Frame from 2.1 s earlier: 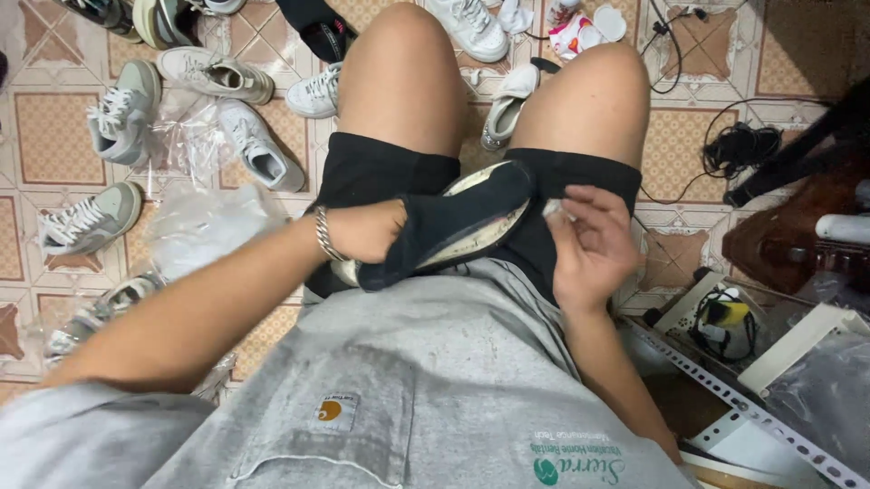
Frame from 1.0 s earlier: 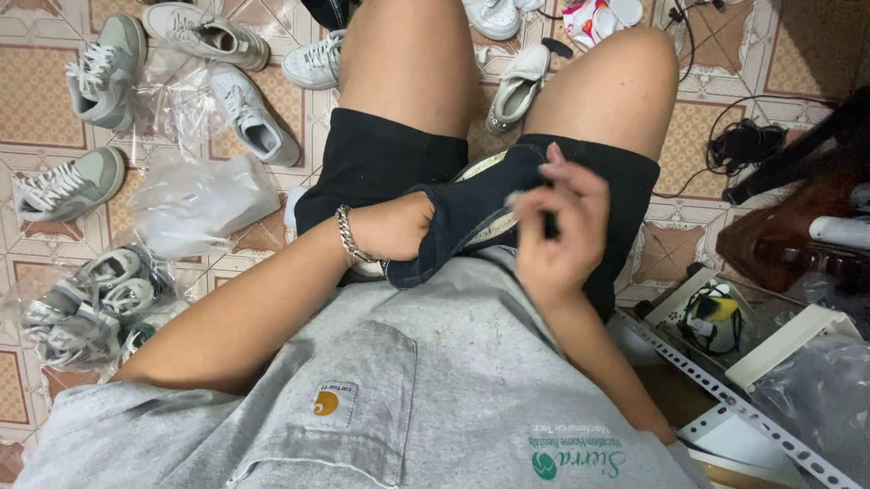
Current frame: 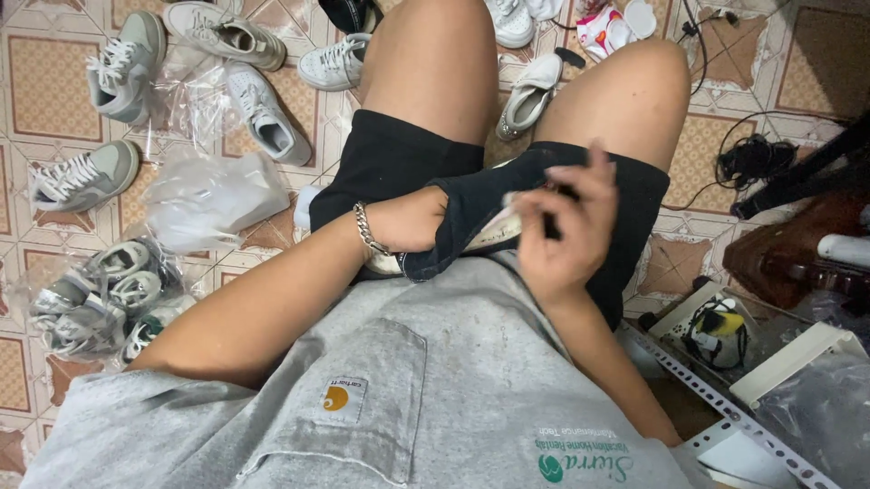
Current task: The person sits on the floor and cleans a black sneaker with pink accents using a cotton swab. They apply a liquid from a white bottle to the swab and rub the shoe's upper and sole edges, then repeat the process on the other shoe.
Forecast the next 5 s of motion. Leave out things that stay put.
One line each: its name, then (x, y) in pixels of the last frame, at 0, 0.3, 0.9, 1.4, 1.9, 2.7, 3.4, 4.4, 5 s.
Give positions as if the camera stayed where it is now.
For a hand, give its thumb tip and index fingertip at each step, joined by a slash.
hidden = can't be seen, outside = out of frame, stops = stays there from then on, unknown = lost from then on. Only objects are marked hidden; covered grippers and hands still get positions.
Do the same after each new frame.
black sneaker with pink accents: (476, 213) (471, 211) (476, 213) (479, 212) (480, 214) (476, 220) (484, 248) (546, 160) (490, 191)
small white cotton swab: (510, 200) (507, 198) (517, 195) (523, 192) (623, 194) (634, 194) (659, 196) hidden hidden
left hand: (471, 238)/(464, 250) (473, 224)/(463, 237) (475, 232)/(479, 241) (476, 228)/(470, 237) (468, 241)/(453, 252) (474, 305)/(494, 246) (515, 257)/(510, 228) (499, 170)/(509, 138) (498, 133)/(500, 124)
right hand: (507, 198)/(515, 211) (499, 201)/(507, 212) (510, 195)/(517, 211) (518, 191)/(523, 204) (637, 193)/(629, 196) (634, 204)/(644, 201) (653, 201)/(660, 188) (609, 213)/(595, 208) (580, 227)/(565, 202)

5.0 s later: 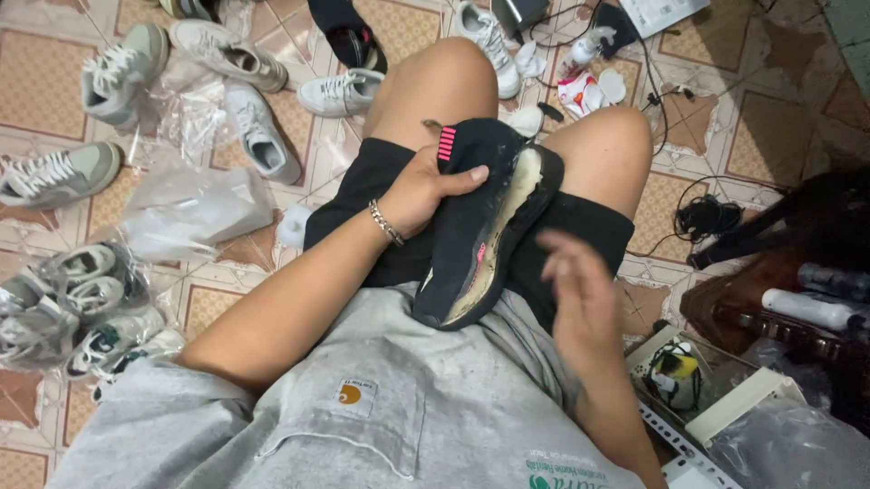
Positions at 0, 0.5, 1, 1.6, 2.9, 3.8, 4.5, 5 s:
black sneaker with pink accents: (483, 221) (485, 224) (480, 227) (478, 230) (487, 228) (483, 198) stops
small white cotton swab: hidden (561, 152) (514, 181) (489, 230) (483, 248) (833, 165) (682, 177) (665, 129)
left hand: (493, 170)/(495, 162) (522, 163)/(518, 161) (515, 168)/(519, 168) (519, 166)/(519, 170) (521, 167)/(518, 173) outside (336, 99)/(331, 86) (335, 238)/(291, 217)
right hand: (562, 260)/(549, 237) (556, 154)/(573, 131) (524, 167)/(524, 167) (491, 214)/(499, 214) (479, 257)/(489, 257) (816, 180)/(835, 156) (675, 181)/(682, 185) (659, 129)/(655, 134)

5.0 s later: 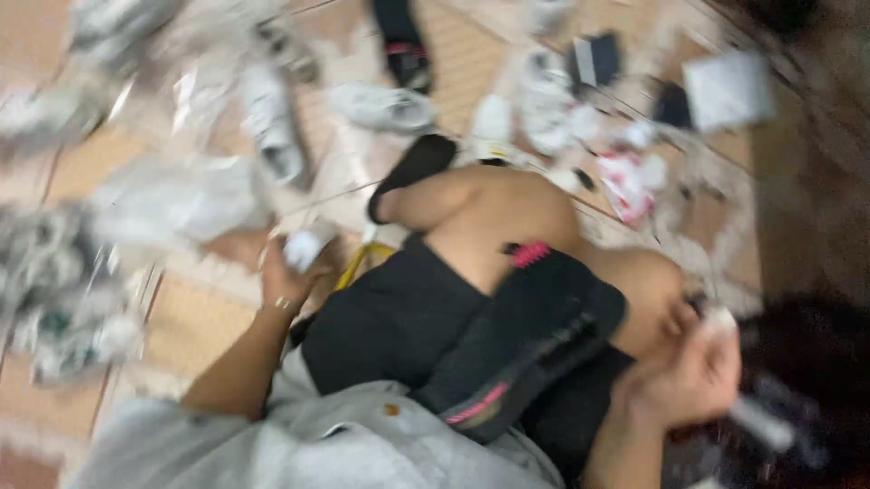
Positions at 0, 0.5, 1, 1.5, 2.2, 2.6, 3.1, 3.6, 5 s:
black sneaker with pink accents: (523, 340) (523, 340) (523, 340) (523, 340) (523, 340) (523, 340) (538, 356) (543, 355) (548, 363)
small white cotton swab: (718, 319) (602, 328) (560, 408) (547, 392) (621, 363) (593, 373) (559, 395) (521, 410) (502, 461)
white plastic bottle with blue and yellow label: (304, 249) (349, 199) (401, 405) (370, 458) (310, 230) (310, 261) (323, 324) stops
left hand: (332, 269)/(288, 235) (398, 234)/(317, 195) (502, 440)/(501, 435) outside/(514, 467) (327, 248)/(300, 224) (317, 276)/(264, 232) (533, 393)/(501, 338) (519, 368)/(522, 345) (512, 408)/(526, 384)
right hand: (712, 318)/(705, 317) (590, 344)/(626, 313) (540, 412)/(590, 385) (526, 395)/(567, 361) (611, 374)/(633, 355) (584, 382)/(613, 359) (555, 394)/(576, 384) (532, 405)/(536, 398) (511, 455)/(510, 450)

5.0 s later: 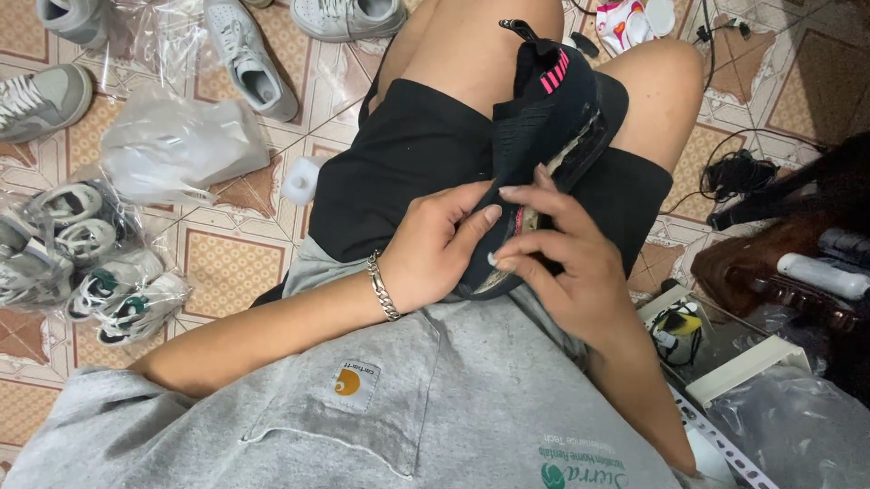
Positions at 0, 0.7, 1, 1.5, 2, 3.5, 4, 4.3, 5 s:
black sneaker with pink accents: (533, 166) (535, 171) (533, 170) (534, 171) (534, 170) (537, 174) (511, 167) (504, 171) (526, 168)
small white cotton swab: (493, 258) (501, 253) (496, 263) (498, 271) (501, 259) (504, 228) (624, 159) (587, 132) (552, 99)
left hand: (495, 204)/(509, 184) (501, 202)/(516, 179) (497, 197)/(512, 184) (495, 201)/(510, 190) (496, 204)/(509, 190) (485, 213)/(474, 230) (446, 206)/(454, 225) (437, 200)/(444, 201) (521, 82)/(522, 85)
right hand: (502, 250)/(500, 246) (501, 256)/(502, 254) (498, 265)/(499, 266) (494, 272)/(499, 272) (507, 250)/(512, 261) (508, 234)/(501, 230) (626, 155)/(628, 158) (589, 133)/(589, 130) (555, 105)/(554, 105)

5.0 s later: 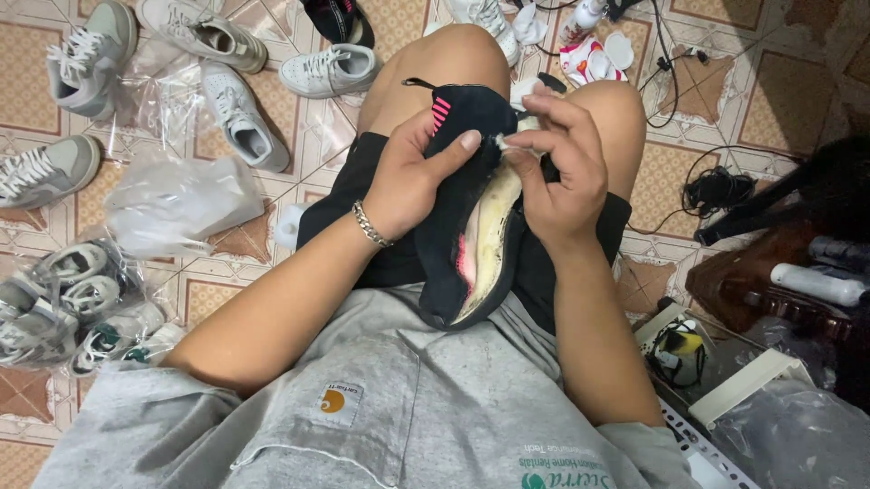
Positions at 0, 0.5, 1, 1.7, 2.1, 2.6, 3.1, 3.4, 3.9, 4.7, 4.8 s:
black sneaker with pink accents: (472, 206) (496, 203) (501, 203) (496, 218) (496, 210) (547, 207) (590, 252) (609, 274) (605, 279) (583, 243) (581, 246)
small white cotton swab: (500, 141) (603, 123) (626, 144) (616, 188) (556, 185) (607, 242) hidden hidden hidden hidden hidden
left hand: (473, 128)/(476, 130) (520, 118)/(503, 130) (503, 104)/(497, 126) (523, 165)/(530, 145) (513, 145)/(494, 115) (559, 153)/(551, 160) (596, 204)/(602, 198) (614, 245)/(620, 239) (626, 232)/(619, 239) (561, 206)/(577, 234) (561, 202)/(582, 235)
right hand: (503, 146)/(503, 146) (608, 124)/(609, 118) (630, 137)/(614, 135) (588, 161)/(604, 181) (536, 175)/(561, 180) (591, 196)/(610, 240) (731, 222)/(742, 163) (754, 287)/(744, 241) (714, 283)/(751, 218) (722, 232)/(766, 178) (716, 228)/(759, 176)

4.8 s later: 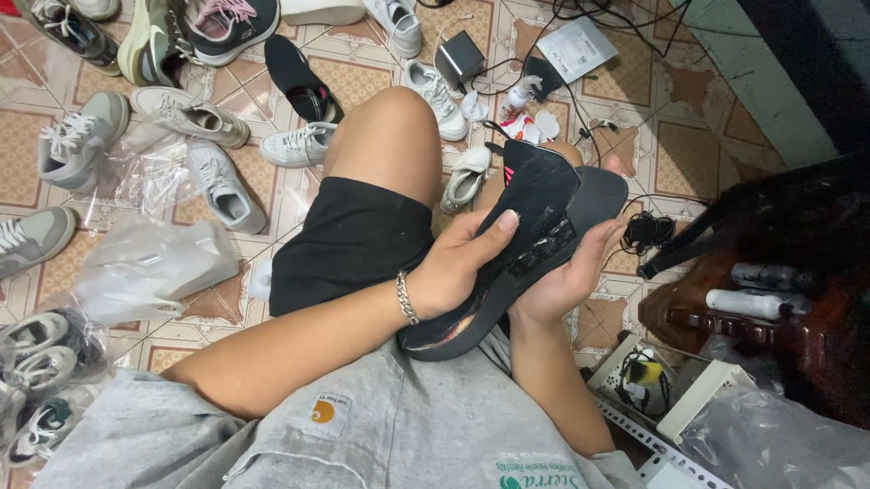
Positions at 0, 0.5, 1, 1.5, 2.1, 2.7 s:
black sneaker with pink accents: (523, 250) (514, 253) (513, 251) (521, 232) (387, 154) (220, 157)
left hand: (503, 216)/(523, 242) (488, 216)/(506, 195) (494, 209)/(509, 189) (483, 302)/(452, 212) (347, 187)/(330, 160) (213, 179)/(195, 185)
right hand: (615, 221)/(637, 184) (591, 214)/(619, 184) (595, 224)/(606, 193) (643, 244)/(674, 220) (614, 240)/(609, 224) (616, 209)/(611, 219)

